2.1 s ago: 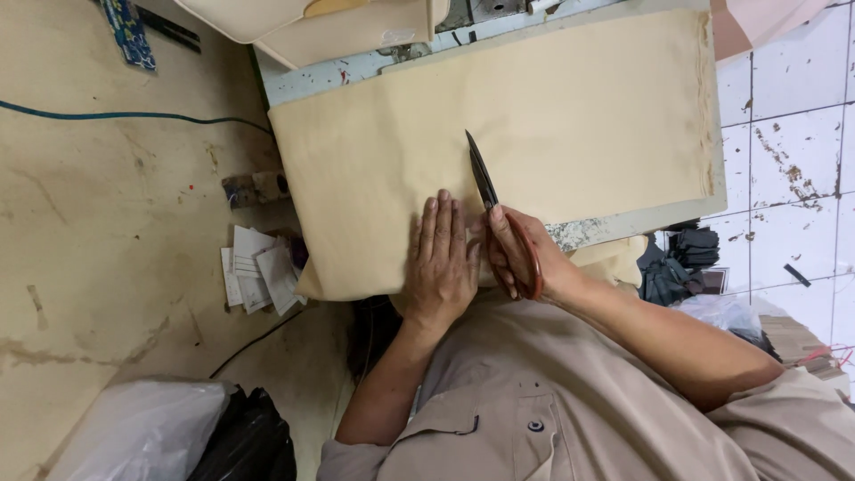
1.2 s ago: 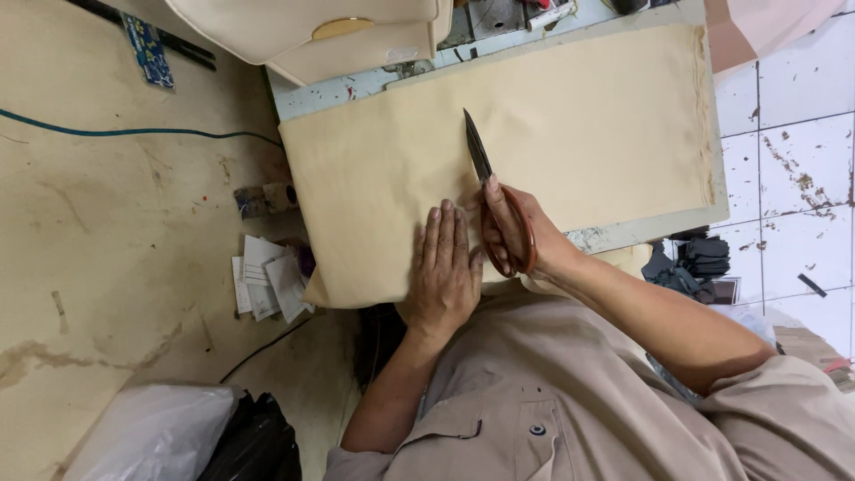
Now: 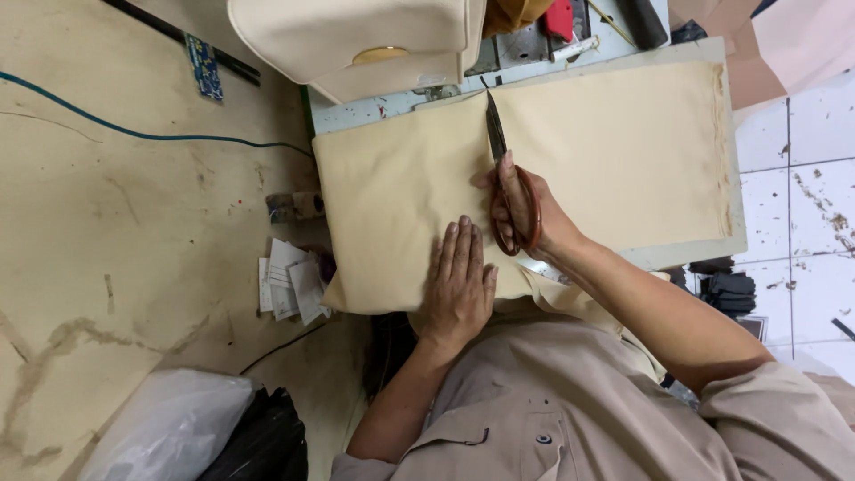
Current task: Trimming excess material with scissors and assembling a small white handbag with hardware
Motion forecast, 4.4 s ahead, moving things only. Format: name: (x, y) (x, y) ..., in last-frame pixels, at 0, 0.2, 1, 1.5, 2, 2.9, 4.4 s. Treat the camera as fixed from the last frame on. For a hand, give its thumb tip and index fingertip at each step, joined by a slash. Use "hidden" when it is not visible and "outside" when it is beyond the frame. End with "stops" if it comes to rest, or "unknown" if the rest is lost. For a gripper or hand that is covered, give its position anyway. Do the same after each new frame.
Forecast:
red-handled scissors: (505, 171) (506, 169) (647, 146) (651, 144) (655, 142) (731, 106) (740, 89)
beige fabric piece: (615, 160) (615, 160) (615, 160) (615, 160) (605, 161) (640, 161) (642, 174)
left hand: (497, 266)/(479, 227) (498, 266)/(480, 227) (511, 254)/(492, 212) (538, 183)/(495, 159) (514, 119)/(480, 116) (578, 118)/(561, 129) (627, 130)/(599, 155)
right hand: (507, 149)/(478, 187) (510, 148)/(480, 184) (640, 137)/(610, 156) (645, 160)/(654, 124) (652, 164)/(657, 126) (719, 132)/(708, 119) (751, 124)/(733, 109)

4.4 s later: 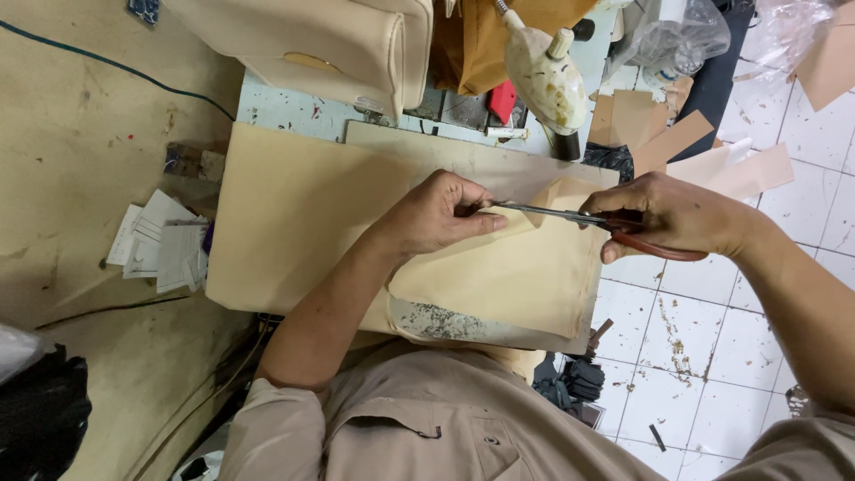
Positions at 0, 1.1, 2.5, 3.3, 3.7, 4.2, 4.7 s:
red-handled scissors: (604, 223) (569, 220) (497, 255) stops
small white handbag: (310, 40) (310, 40) (331, 96) (319, 144) (346, 124) (358, 136) (354, 135)
beige fabric piece: (508, 265) (491, 252) (480, 257) stops
left hand: (506, 222)/(479, 234) (444, 168)/(434, 177) (374, 154)/(344, 116) (364, 246)/(346, 228) (291, 143)/(300, 126) (292, 147)/(301, 122) (273, 139)/(294, 120)
right hand: (600, 255)/(594, 237) (560, 247)/(566, 214) (420, 215)/(394, 190) (379, 133)/(370, 124) (340, 204)/(340, 201) (309, 171)/(318, 167) (328, 211)/(336, 201)

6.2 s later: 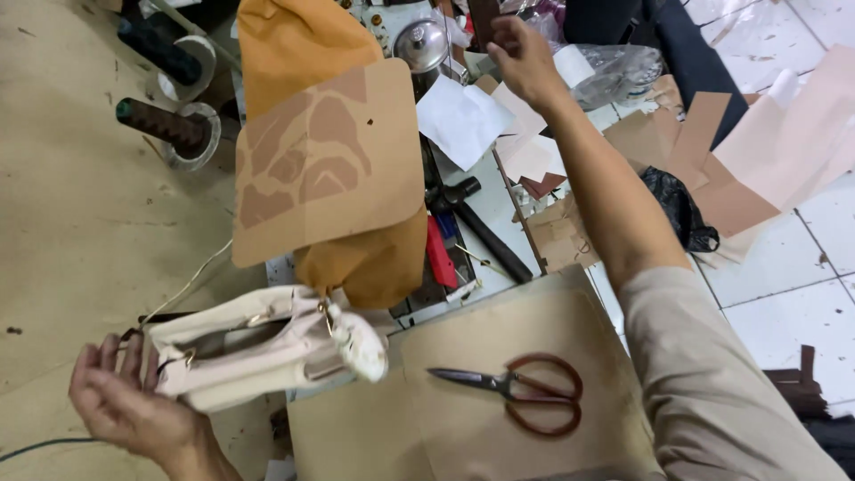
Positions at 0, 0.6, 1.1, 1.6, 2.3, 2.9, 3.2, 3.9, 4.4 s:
clear plastic bag of gold hardware: hidden (463, 28) (500, 45) (554, 69) (462, 325) (448, 361) (445, 361) (448, 353) (460, 354)
left hand: (92, 374)/(90, 353) (119, 402)/(100, 383) unknown
right hand: (487, 47)/(489, 28) (469, 35)/(474, 20) unknown

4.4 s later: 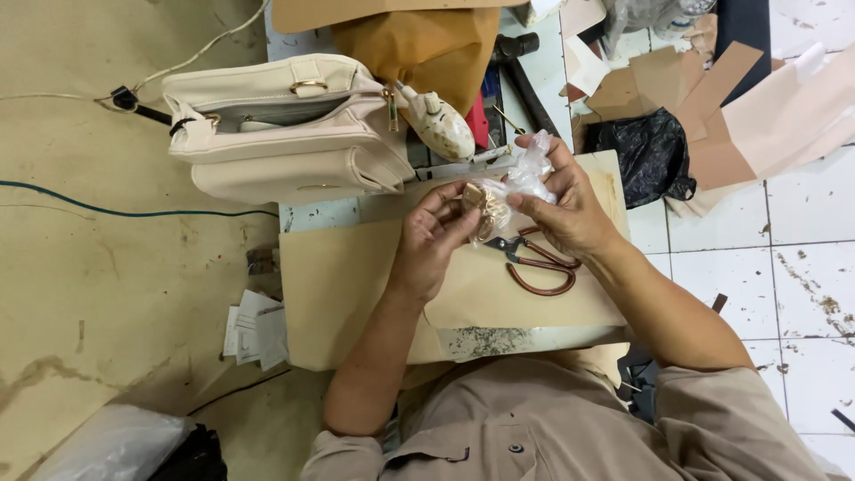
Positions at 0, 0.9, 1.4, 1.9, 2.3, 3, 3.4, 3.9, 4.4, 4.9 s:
clear plastic bag of gold hardware: (508, 192) (515, 204) (505, 203) (502, 211) (496, 216) (452, 205) (438, 221) (424, 235) (421, 242) (433, 246)
left hand: (473, 206)/(470, 179) (482, 227)/(469, 184) (473, 222)/(470, 188) (466, 217)/(469, 193) (466, 218)/(472, 202) (470, 242)/(453, 222) (443, 242)/(446, 222) (430, 253)/(427, 220) (421, 253)/(430, 237) (279, 204)/(237, 179)
right hand: (511, 196)/(521, 137) (512, 219)/(516, 154) (507, 218)/(507, 157) (507, 222)/(501, 168) (503, 224)/(500, 180) (470, 234)/(474, 176) (465, 235)/(456, 220) (456, 232)/(448, 223) (442, 242)/(433, 233) (447, 238)/(452, 242)

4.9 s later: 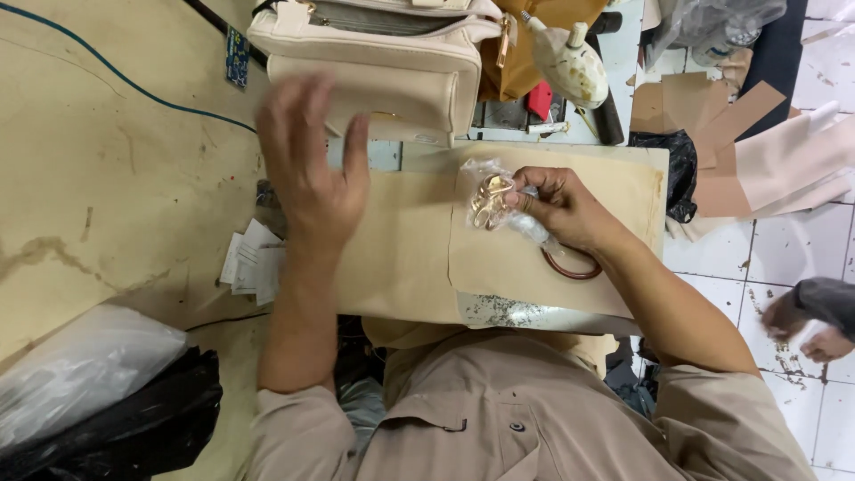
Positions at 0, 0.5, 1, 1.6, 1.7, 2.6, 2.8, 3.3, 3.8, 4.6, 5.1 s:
small white handbag: (374, 64) (376, 74) (405, 141) (427, 150) (429, 154) (461, 147) (468, 142) (464, 146) (463, 138) (475, 153) (468, 144)
clear plastic bag of gold hardware: (497, 200) (545, 177) (577, 186) (575, 206) (578, 209) (588, 205) stops
left hand: (364, 116)/(333, 75) (386, 122)/(330, 98) (391, 204)/(366, 197) (420, 225)/(413, 221) (421, 222)/(418, 230) (402, 124)/(414, 115) (390, 104)/(401, 131) (413, 99)/(405, 112) (408, 109)/(425, 113) (400, 121)/(435, 129) (391, 91)/(426, 98)
right hand: (504, 197)/(507, 203) (558, 173)/(554, 183) (599, 185)/(603, 193) (583, 195)/(588, 208) (579, 208)/(594, 209) (469, 200)/(447, 177) (449, 218)/(462, 171) (466, 196)/(439, 179) (453, 180)/(435, 173) (451, 221)/(456, 185) (444, 211)/(435, 180)

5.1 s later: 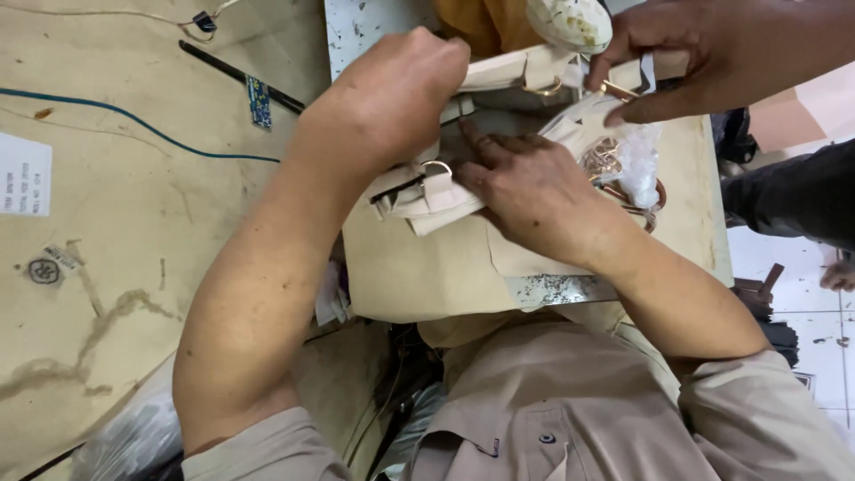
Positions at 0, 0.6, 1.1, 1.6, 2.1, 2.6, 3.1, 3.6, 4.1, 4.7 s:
small white handbag: (488, 131) (505, 128) (529, 159) (554, 170) (601, 173) (609, 164) (649, 177) (688, 188) (681, 200) (649, 174)
clear plastic bag of gold hardware: (625, 160) (625, 160) (625, 160) (653, 169) (680, 177) (705, 185) (724, 203) (746, 210) (721, 214) (722, 229)
left hand: (402, 96)/(436, 95) (434, 113)/(469, 99) (398, 123)/(458, 116) (416, 126)/(452, 128) (458, 124)/(512, 99) (497, 117)/(517, 104) (556, 142)/(565, 109) (609, 157)/(618, 142) (601, 182)/(617, 157) (592, 167)/(601, 126)
right hand: (476, 200)/(462, 172) (498, 186)/(481, 177) (624, 231)/(631, 210) (640, 164)/(640, 145) (660, 169)/(665, 131) (688, 175)/(695, 129) (704, 208)/(727, 186) (738, 220)/(751, 188) (708, 198)/(719, 178) (750, 211)/(740, 183)

